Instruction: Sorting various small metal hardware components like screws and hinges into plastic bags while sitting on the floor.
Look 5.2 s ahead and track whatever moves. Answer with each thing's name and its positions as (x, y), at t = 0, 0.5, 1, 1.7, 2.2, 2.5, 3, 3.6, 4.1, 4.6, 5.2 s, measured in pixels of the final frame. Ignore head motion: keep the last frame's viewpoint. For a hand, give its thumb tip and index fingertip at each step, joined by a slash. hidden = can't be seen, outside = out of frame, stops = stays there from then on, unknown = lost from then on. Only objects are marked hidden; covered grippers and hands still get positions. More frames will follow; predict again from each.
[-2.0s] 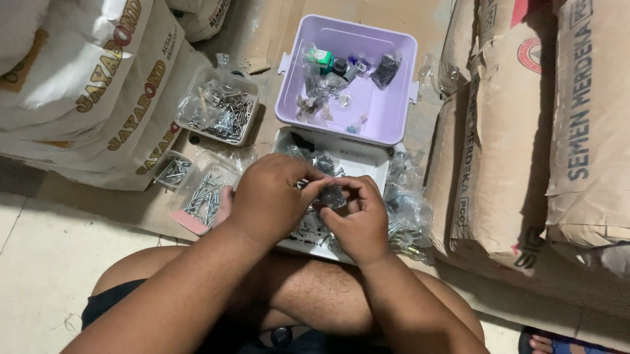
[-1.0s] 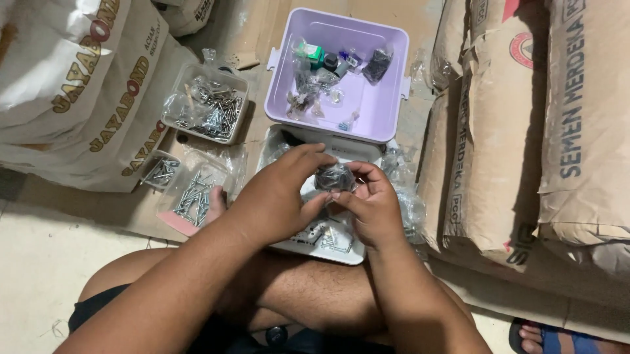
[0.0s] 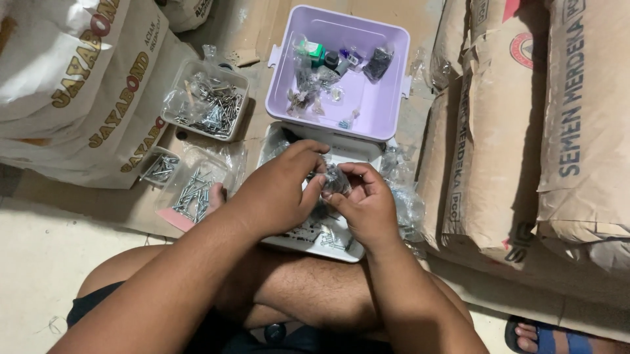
clear bag of black screws: (335, 182) (335, 180) (335, 180) (338, 166) (371, 95) (370, 77) (363, 82) (347, 78) stops
left hand: (320, 181)/(318, 174) (314, 174)/(311, 171) (314, 177)/(311, 174) (333, 182)/(328, 144) (363, 112)/(362, 88) (366, 93)/(364, 76) (353, 76)/(354, 61) (298, 222)/(302, 213) (294, 252)/(289, 237) (288, 231)/(282, 222) (288, 230)/(282, 222)
right hand: (325, 201)/(340, 172) (323, 198)/(338, 172) (325, 197)/(336, 169) (334, 184)/(352, 149) (361, 113)/(378, 87) (369, 93)/(380, 74) (376, 79)/(393, 61) (352, 187)/(355, 167) (342, 205)/(349, 189) (320, 221)/(323, 206) (329, 201)/(329, 199)

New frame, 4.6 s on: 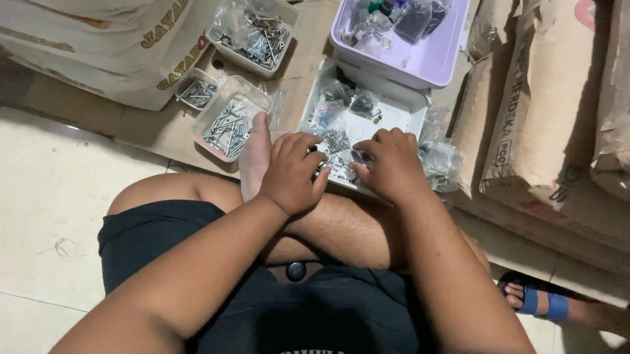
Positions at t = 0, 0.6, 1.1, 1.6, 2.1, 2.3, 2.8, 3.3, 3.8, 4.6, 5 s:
small clear bag of gray nails: (360, 157) (361, 151) (337, 164) (357, 153) (349, 156) stops
empty clear plastic bag: hidden hidden hidden hidden (385, 174) (385, 174) (356, 159) (350, 163) (356, 152) (344, 139) (288, 121)
left hand: (330, 166)/(323, 158) (331, 165)/(325, 157) (335, 166)/(328, 154) (322, 153)/(320, 148) (343, 177)/(337, 164) (344, 175)/(337, 166) (346, 179)/(341, 148) (335, 171)/(334, 162) (331, 161)/(321, 167) (304, 148)/(301, 155) (291, 141)/(290, 149)
right hand: (356, 165)/(359, 152) (369, 145)/(367, 144) (351, 149)/(342, 147) (367, 145)/(361, 138) (386, 169)/(382, 154) (387, 183)/(379, 164) (373, 168)/(368, 147) (362, 172)/(354, 149) (368, 174)/(365, 149) (333, 153)/(332, 145) (302, 146)/(299, 133)

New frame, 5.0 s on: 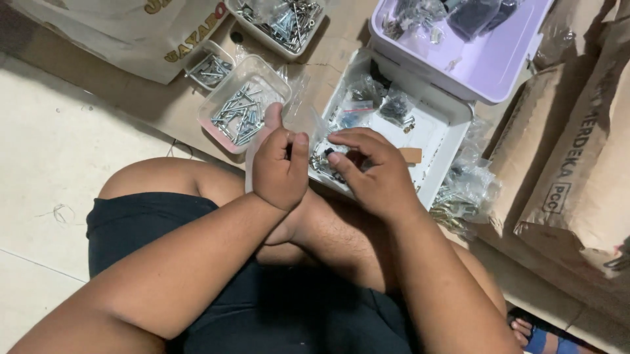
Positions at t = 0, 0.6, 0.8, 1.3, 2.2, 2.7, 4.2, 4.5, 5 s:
small clear bag of gray nails: (375, 165) (375, 165) (375, 165) (375, 165) (395, 157) (384, 176) stops
empty clear plastic bag: (313, 126) (282, 86) (282, 86) hidden hidden hidden hidden hidden hidden
red-striped zip bag of silver screws: (354, 118) (354, 118) (354, 118) (354, 118) (354, 118) (354, 118) (354, 118) (359, 145) (423, 119)
left hand: (313, 148)/(310, 156) (294, 133)/(278, 120) (296, 137)/(283, 134) (334, 159)/(332, 143) (335, 159)/(334, 132) stops
right hand: (325, 156)/(324, 140) (298, 112)/(305, 91) (313, 106)/(319, 88) (406, 162)/(411, 135) (404, 156)/(400, 134) (432, 152)/(426, 123) (357, 164)/(363, 132) (355, 155)/(355, 136) (433, 130)/(437, 115)

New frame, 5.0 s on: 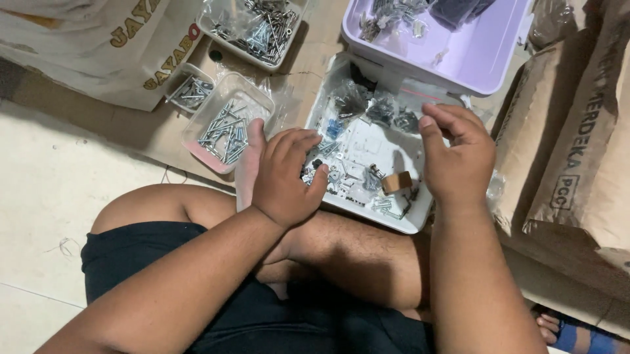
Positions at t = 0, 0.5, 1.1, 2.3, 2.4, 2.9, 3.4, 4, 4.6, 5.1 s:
left hand: (324, 164)/(321, 139) (324, 162)/(321, 138) (323, 163)/(320, 137) (304, 155)/(306, 127) (304, 157)/(304, 129) (304, 172)/(304, 139) (296, 172)/(290, 133) (310, 169)/(307, 128) (312, 167)/(298, 125) (310, 159)/(299, 113)
right hand: (422, 123)/(425, 107) (390, 126)/(413, 98) (363, 139)/(370, 123) (350, 174)/(342, 163) (346, 174)/(338, 159) (328, 185)/(331, 107) (332, 193)/(316, 128) (344, 172)/(332, 134) (337, 165)/(334, 156) (340, 162)/(337, 157)

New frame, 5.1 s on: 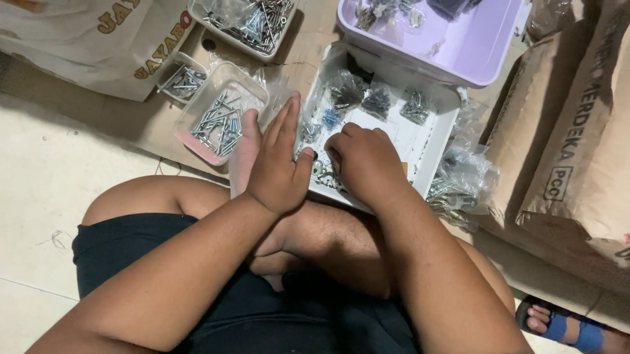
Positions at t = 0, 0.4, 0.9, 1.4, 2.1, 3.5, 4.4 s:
small brown cardboard sleeve: (405, 170) hidden hidden hidden hidden (387, 166) hidden
left hand: (307, 148)/(295, 101) (312, 150)/(306, 129) (331, 154)/(326, 148) (328, 153)/(323, 153) (325, 154)/(319, 155) (320, 156)/(319, 133) (346, 188)/(344, 183)
right hand: (337, 151)/(334, 146) (348, 146)/(349, 144) (348, 152)/(349, 149) (345, 156)/(345, 150) (357, 149)/(359, 145) (398, 159)/(397, 143) (369, 178)/(370, 162)

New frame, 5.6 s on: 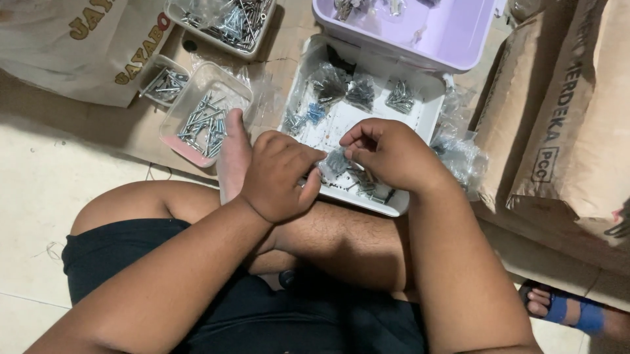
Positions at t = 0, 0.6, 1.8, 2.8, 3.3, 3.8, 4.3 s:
small brown cardboard sleeve: hidden (374, 172) (328, 155) (383, 172) (398, 186) (467, 184) (379, 182)
left hand: (317, 166)/(327, 155) (308, 154)/(307, 144) (325, 165)/(323, 141) (347, 236)/(323, 202) (380, 318)/(374, 254) (401, 353)/(411, 309) (366, 222)/(361, 182)
right hand: (355, 156)/(348, 151) (384, 183)/(378, 166) (333, 168)/(331, 142) (403, 170)/(402, 157) (434, 192)/(429, 165) (514, 196)/(509, 174) (405, 171)/(396, 166)

